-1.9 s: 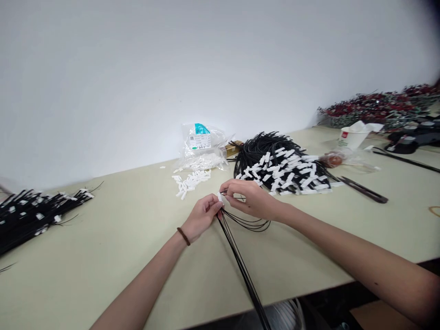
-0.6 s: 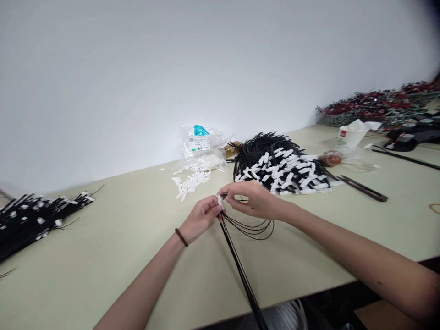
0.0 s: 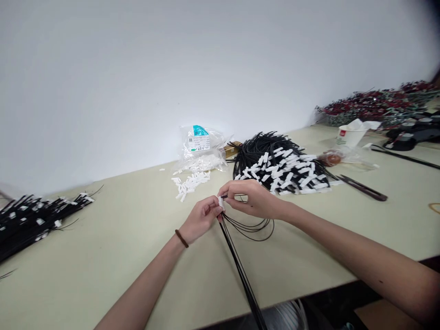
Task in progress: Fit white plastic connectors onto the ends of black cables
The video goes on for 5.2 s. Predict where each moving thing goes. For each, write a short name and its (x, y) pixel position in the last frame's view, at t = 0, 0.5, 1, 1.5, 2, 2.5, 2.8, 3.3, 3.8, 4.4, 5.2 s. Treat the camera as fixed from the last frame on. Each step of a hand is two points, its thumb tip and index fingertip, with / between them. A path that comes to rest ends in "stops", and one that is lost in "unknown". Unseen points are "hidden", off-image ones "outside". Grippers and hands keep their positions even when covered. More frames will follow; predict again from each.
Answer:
right hand: (228, 200)/(236, 207) (227, 200)/(231, 207) (228, 196)/(228, 200) (230, 193)/(230, 201) (230, 194)/(230, 201) (230, 197)/(231, 204) stops

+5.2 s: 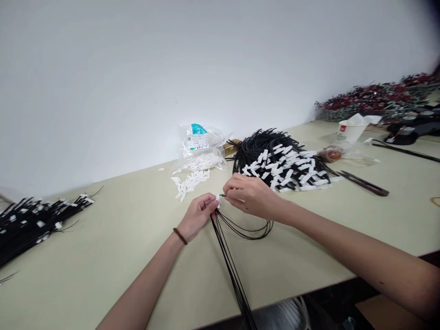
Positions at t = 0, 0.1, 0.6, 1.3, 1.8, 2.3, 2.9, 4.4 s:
white plastic connector: (219, 200) (218, 200) (219, 201) (218, 202) (219, 203) (219, 202) (220, 202) (207, 193)
left hand: (222, 200)/(218, 208) (223, 201)/(218, 208) (223, 202)/(218, 209) (222, 203)/(217, 211) (223, 203)/(218, 212) (222, 202)/(217, 209) (223, 203)/(218, 211) (210, 193)/(208, 199)
right hand: (228, 195)/(232, 202) (229, 195)/(233, 202) (229, 196)/(233, 202) (227, 200)/(224, 207) (227, 200)/(227, 208) (228, 198)/(234, 206) (228, 198)/(222, 205) (219, 212)/(219, 214)

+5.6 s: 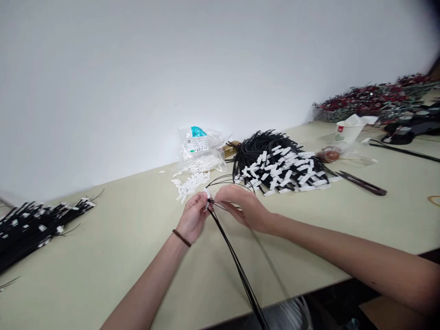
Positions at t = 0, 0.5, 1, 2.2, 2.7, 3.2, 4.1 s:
right hand: (223, 202)/(216, 204) (254, 151)/(249, 150) (231, 187)/(230, 189) stops

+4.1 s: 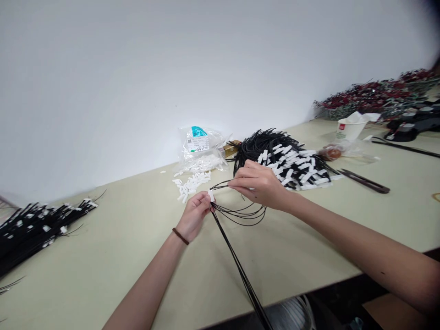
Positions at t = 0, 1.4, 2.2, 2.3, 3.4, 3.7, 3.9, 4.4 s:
white plastic connector: (211, 196) (211, 196) (208, 195) (208, 195) (211, 195) (214, 198) (218, 200) (222, 202)
left hand: (213, 196)/(214, 202) (214, 195)/(213, 203) (212, 194)/(211, 201) (212, 194)/(211, 201) (216, 195)/(213, 202) (218, 198)/(216, 205) (222, 202)/(218, 209) (225, 204)/(222, 210)
right hand: (233, 185)/(231, 188) (224, 207)/(216, 205) (261, 141)/(259, 135) (245, 160)/(240, 159) (231, 189)/(236, 197) (229, 190)/(234, 196) (227, 197)/(232, 203) (228, 200)/(230, 206)

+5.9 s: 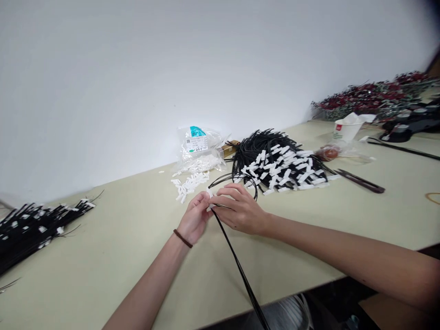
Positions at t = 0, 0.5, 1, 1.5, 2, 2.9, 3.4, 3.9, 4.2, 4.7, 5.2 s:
left hand: (214, 197)/(208, 201) (207, 191)/(205, 198) (207, 192)/(205, 199) (209, 194)/(209, 199) (213, 197)/(212, 203) (215, 198)/(214, 204) (214, 195)/(215, 201) (214, 195)/(214, 203) (214, 195)/(214, 203) (215, 195)/(215, 203) (218, 197)/(218, 204)
right hand: (218, 210)/(216, 213) (230, 178)/(227, 179) (259, 142)/(253, 143) (228, 192)/(225, 196) (226, 198)/(227, 203) (225, 200)/(227, 205) (222, 205)/(214, 205) (218, 218)/(212, 220) (218, 217)/(212, 217) (218, 218)/(212, 219) (218, 217)/(215, 220)

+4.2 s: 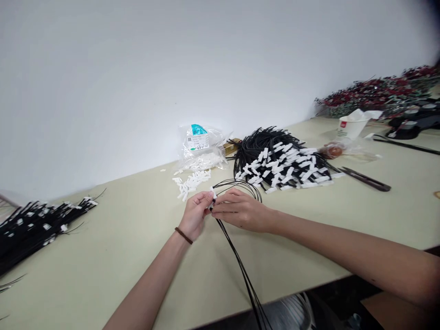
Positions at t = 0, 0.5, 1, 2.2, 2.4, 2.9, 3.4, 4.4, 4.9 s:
right hand: (219, 215)/(213, 215) (220, 216)/(214, 217) (220, 215)/(217, 218) (228, 190)/(230, 193) (228, 190)/(231, 195) (229, 190)/(231, 196) (229, 190)/(230, 195) (219, 211)/(216, 213) (220, 208)/(216, 210)

